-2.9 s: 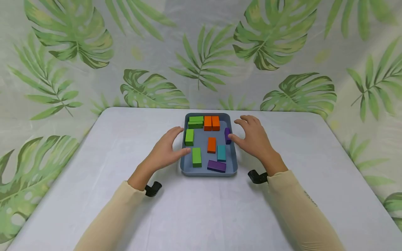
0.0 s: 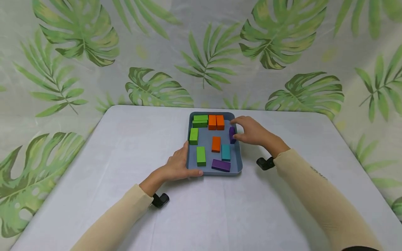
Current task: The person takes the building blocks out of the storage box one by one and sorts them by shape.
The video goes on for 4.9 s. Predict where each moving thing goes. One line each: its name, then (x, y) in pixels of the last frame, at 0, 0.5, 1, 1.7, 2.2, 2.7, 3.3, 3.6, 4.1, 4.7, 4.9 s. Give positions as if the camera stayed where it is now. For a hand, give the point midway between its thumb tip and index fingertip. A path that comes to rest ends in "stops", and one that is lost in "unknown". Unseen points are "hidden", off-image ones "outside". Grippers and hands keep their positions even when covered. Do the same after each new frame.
purple rectangular block: (232, 135) (230, 132) (231, 134) (232, 126) (237, 126) (241, 121) (254, 123) (255, 125) (254, 128) stops
right hand: (234, 130) (229, 132) (231, 134) (233, 125) (239, 126) (243, 122) (255, 123) (256, 125) (256, 128) stops

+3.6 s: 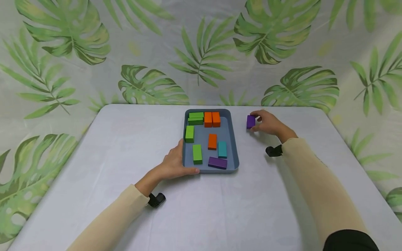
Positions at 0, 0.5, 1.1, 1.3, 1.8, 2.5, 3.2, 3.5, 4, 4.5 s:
right hand: (252, 122) (252, 125) (253, 127) (252, 127) (251, 123) (224, 126) (213, 150) (213, 157) (215, 160) (219, 159)

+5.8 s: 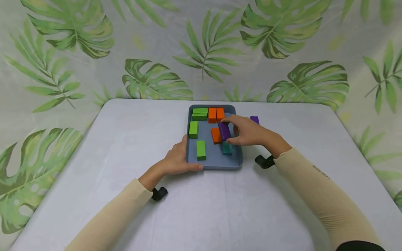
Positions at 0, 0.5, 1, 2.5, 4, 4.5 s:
dark purple rectangular block: (224, 131) (250, 119) (267, 117) (266, 120) stops
right hand: (226, 131) (251, 120) (268, 118) (267, 121) (268, 124) (269, 116)

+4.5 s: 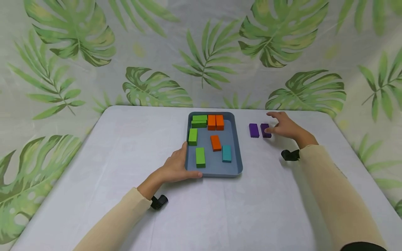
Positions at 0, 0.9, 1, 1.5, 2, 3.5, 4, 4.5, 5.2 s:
teal rectangular block: (227, 153) (227, 153) (227, 153) (227, 153) (227, 153) (225, 151) (229, 140) (245, 130) (274, 123)
right hand: (267, 122) (242, 120) (239, 123) (230, 135) (227, 145) (225, 151) (231, 140) (246, 130) (274, 123)

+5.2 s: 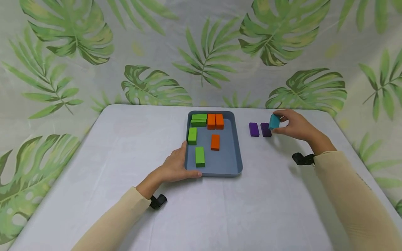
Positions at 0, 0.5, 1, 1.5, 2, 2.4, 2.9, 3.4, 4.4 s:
teal rectangular block: (274, 122) (281, 123) (282, 124) (282, 127) stops
right hand: (274, 122) (281, 123) (281, 123) (282, 127) (281, 128) (281, 129) (276, 120) (255, 118) (223, 131)

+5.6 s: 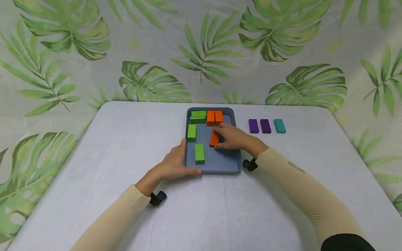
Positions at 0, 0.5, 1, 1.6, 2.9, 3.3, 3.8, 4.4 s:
orange rectangular block: (214, 139) (215, 138) (219, 129) (238, 126) (288, 120) (295, 124) stops
right hand: (216, 139) (217, 138) (220, 130) (239, 126) (287, 120) (296, 124) stops

